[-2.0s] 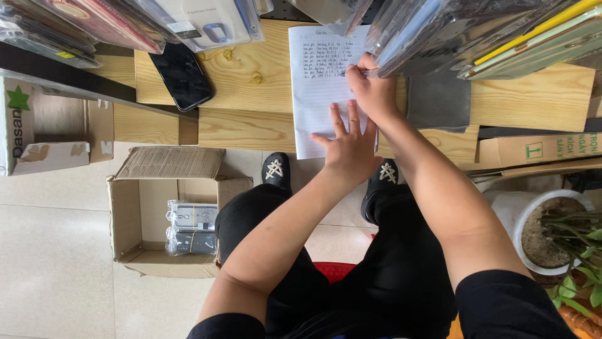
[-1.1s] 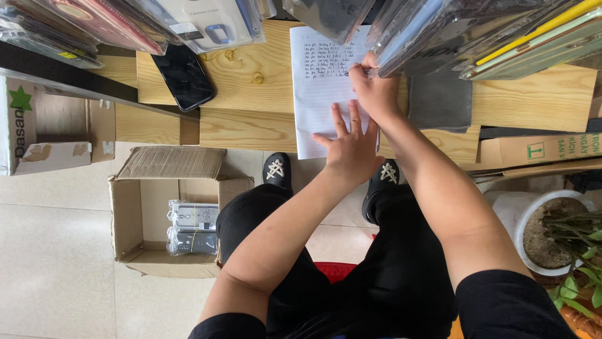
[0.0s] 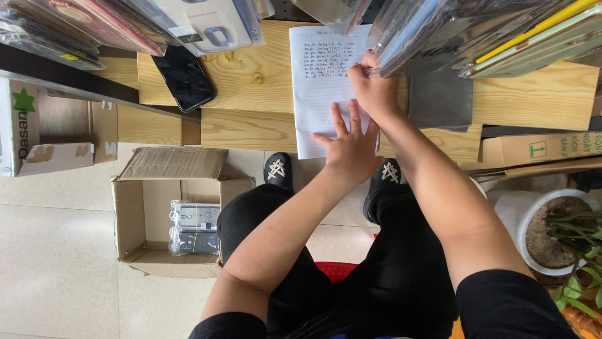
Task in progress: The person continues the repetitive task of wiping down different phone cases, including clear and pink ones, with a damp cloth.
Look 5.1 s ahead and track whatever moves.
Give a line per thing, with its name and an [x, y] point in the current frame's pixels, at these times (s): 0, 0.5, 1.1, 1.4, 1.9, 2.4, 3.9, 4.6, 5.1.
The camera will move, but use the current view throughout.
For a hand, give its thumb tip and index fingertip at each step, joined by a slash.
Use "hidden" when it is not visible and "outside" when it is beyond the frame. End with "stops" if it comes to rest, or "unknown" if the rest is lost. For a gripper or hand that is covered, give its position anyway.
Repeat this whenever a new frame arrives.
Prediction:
white lined notebook: [332, 91] [332, 91] [335, 97] [339, 96] [351, 125] [481, 141] [524, 103] stops
ballpoint pen: [369, 71] [396, 86] [377, 108] [384, 101] [409, 161] [539, 187] [550, 126] [533, 105] [529, 120]
left hand: [384, 165]/[373, 120] [363, 140]/[347, 107] [323, 121]/[295, 104] [315, 121]/[297, 103] [331, 156]/[328, 141] [367, 186]/[362, 168] [364, 215]/[365, 191] [366, 216]/[367, 192] [375, 195]/[379, 160]
right hand: [358, 69]/[369, 82] [379, 68]/[364, 78] [373, 103]/[370, 111] [376, 103]/[382, 103] [399, 168]/[411, 151] [535, 174]/[557, 169] [557, 130]/[570, 119] [525, 134]/[544, 100] [384, 198]/[388, 166]

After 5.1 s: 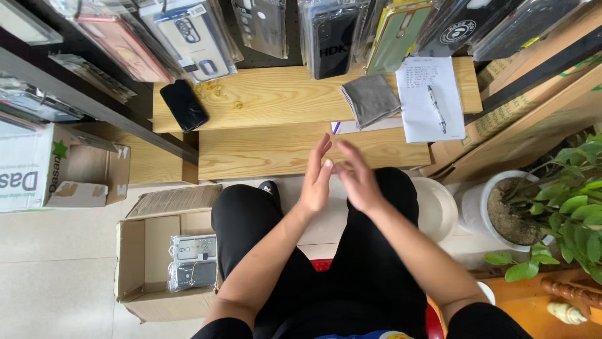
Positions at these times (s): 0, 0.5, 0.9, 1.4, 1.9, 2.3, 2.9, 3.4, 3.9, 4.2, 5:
pink phone case in plastic sleeve: hidden hidden hidden hidden outside [212, 14] [277, 306] [311, 226] [306, 163] [303, 133] [307, 133]
stack of packaged phone cases with navy case: hidden hidden hidden hidden outside [232, 29] [259, 211] [309, 175] [306, 161] [304, 151] [307, 152]
left hand: [327, 164]/[326, 141] [365, 225]/[357, 180] [380, 212]/[388, 196] unknown
right hand: [338, 171]/[336, 147] [326, 183]/[326, 165] [350, 180]/[344, 171] [338, 191]/[332, 185] [325, 187]/[320, 187] [324, 196]/[320, 189] [264, 247]/[269, 198] [308, 200]/[317, 180] [298, 174]/[316, 166] [297, 156]/[318, 155] [336, 134]/[345, 136]

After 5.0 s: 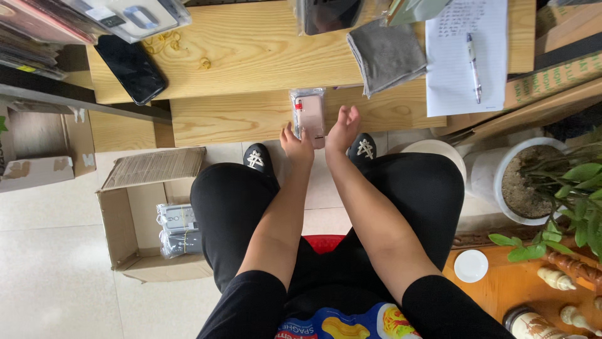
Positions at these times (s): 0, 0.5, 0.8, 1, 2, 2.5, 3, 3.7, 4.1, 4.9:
gray cleaning cloth: [387, 56] [375, 87] [344, 162] [333, 179] [345, 173] [337, 176] [331, 175] [333, 178] [332, 178] [331, 184]
pink phone case in plastic sleeve: [310, 120] [321, 208] stops
stack of packaged phone cases with navy case: [308, 118] [313, 135] stops
left hand: [304, 124]/[286, 115] [323, 153]/[318, 141] [292, 154]/[333, 161] [321, 178]/[317, 173] [338, 180]/[337, 173] [341, 181]/[336, 175] [334, 179]/[334, 173] [338, 181]/[336, 177] [338, 178]/[335, 174] [338, 188]/[337, 183]
right hand: [346, 101]/[357, 102] [380, 95]/[392, 94] [356, 178]/[359, 163] [357, 203]/[355, 188] [336, 182]/[346, 182] [339, 187]/[338, 183] [341, 184]/[342, 180] [336, 186]/[341, 179] [339, 186]/[341, 185] [349, 186]/[352, 159]

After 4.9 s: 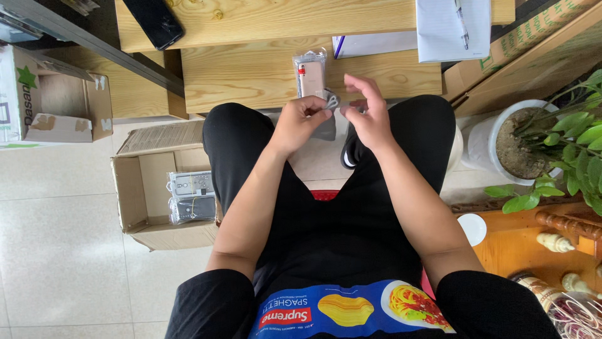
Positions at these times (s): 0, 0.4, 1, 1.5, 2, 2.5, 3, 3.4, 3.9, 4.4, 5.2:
gray cleaning cloth: [325, 115] [333, 128] [332, 98] [327, 110] [391, 83] [377, 88] [381, 90] [383, 86] [356, 132] [323, 155] [352, 166]
pink phone case in plastic sleeve: [311, 81] [311, 81] [311, 81] [311, 81] [308, 73] [309, 70] [315, 84] [332, 110] [311, 175] [311, 230] [271, 178]
left hand: [332, 116]/[331, 112] [335, 122]/[326, 124] [349, 129]/[344, 120] [307, 95]/[300, 112] [306, 77]/[305, 70] [308, 103]/[294, 110] [317, 111]/[306, 109] [334, 154]/[329, 120] [321, 171]/[327, 150] [288, 166]/[325, 160] [258, 131]/[263, 115]
right hand: [342, 115]/[343, 87] [339, 109]/[336, 112] [348, 97]/[330, 102] [343, 96]/[336, 93] [428, 74]/[406, 65] [415, 69]/[397, 72] [412, 73]/[399, 76] [396, 85]/[396, 89] [347, 186]/[342, 142] [305, 198]/[300, 162] [368, 168]/[354, 153]

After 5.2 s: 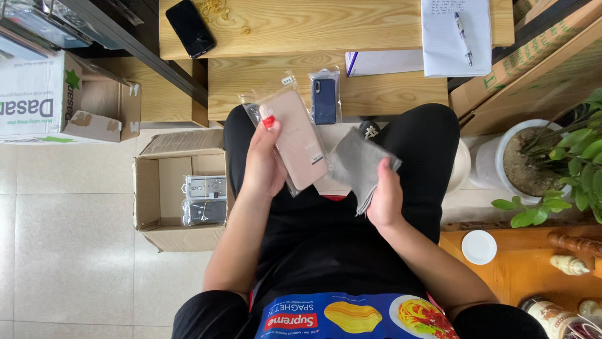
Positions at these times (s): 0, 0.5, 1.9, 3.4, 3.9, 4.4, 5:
gray cleaning cloth: [361, 164] [328, 141] [374, 151] [375, 147] [343, 170] [350, 164] [345, 164]
pink phone case in plastic sleeve: [293, 138] [319, 164] [306, 147] [301, 142] [290, 136] [317, 160] [287, 129]
left hand: [276, 127]/[282, 114] [292, 148]/[323, 137] [330, 164]/[317, 143] [312, 166]/[305, 143] [305, 167]/[306, 144] [319, 190]/[330, 166] [290, 151]/[288, 128]
right hand: [376, 164]/[363, 153] [305, 185]/[302, 147] [378, 158]/[365, 132] [382, 179]/[366, 140] [348, 207]/[333, 173] [353, 182]/[342, 151] [349, 206]/[335, 169]

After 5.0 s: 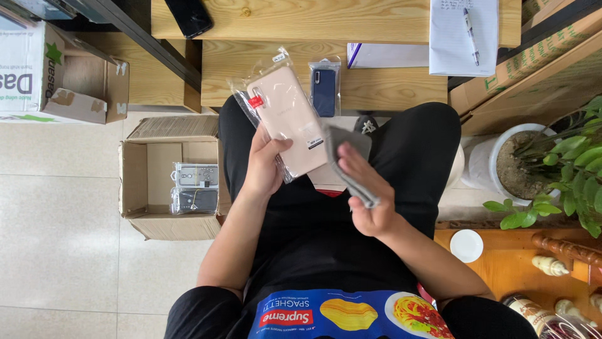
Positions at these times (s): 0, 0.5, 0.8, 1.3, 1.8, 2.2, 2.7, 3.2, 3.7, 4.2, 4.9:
gray cleaning cloth: [348, 162] [353, 138] [374, 135] [324, 163] [334, 122] [374, 114] [333, 140] [347, 126] [314, 180] [336, 158] [342, 164]
pink phone case in plastic sleeve: [287, 121] [323, 154] [324, 154] [317, 118] [330, 145] [329, 148] [331, 116] [334, 162] [296, 119] [320, 128] [317, 133]
left hand: [289, 144]/[288, 120] [317, 177]/[324, 148] [317, 173]/[325, 138] [302, 131]/[311, 104] [317, 146]/[338, 133] [315, 150]/[326, 131] [302, 144]/[326, 125] [329, 170]/[339, 143] [273, 126]/[297, 99] [326, 159]/[319, 121] [308, 133]/[306, 102]
right hand: [350, 205]/[337, 167] [356, 155]/[344, 125] [389, 141]/[379, 128] [313, 200]/[302, 169] [330, 143]/[324, 114] [388, 120]/[373, 123] [312, 181]/[309, 144] [347, 139]/[339, 110] [309, 221]/[297, 189] [334, 184]/[325, 149] [347, 175]/[326, 142]

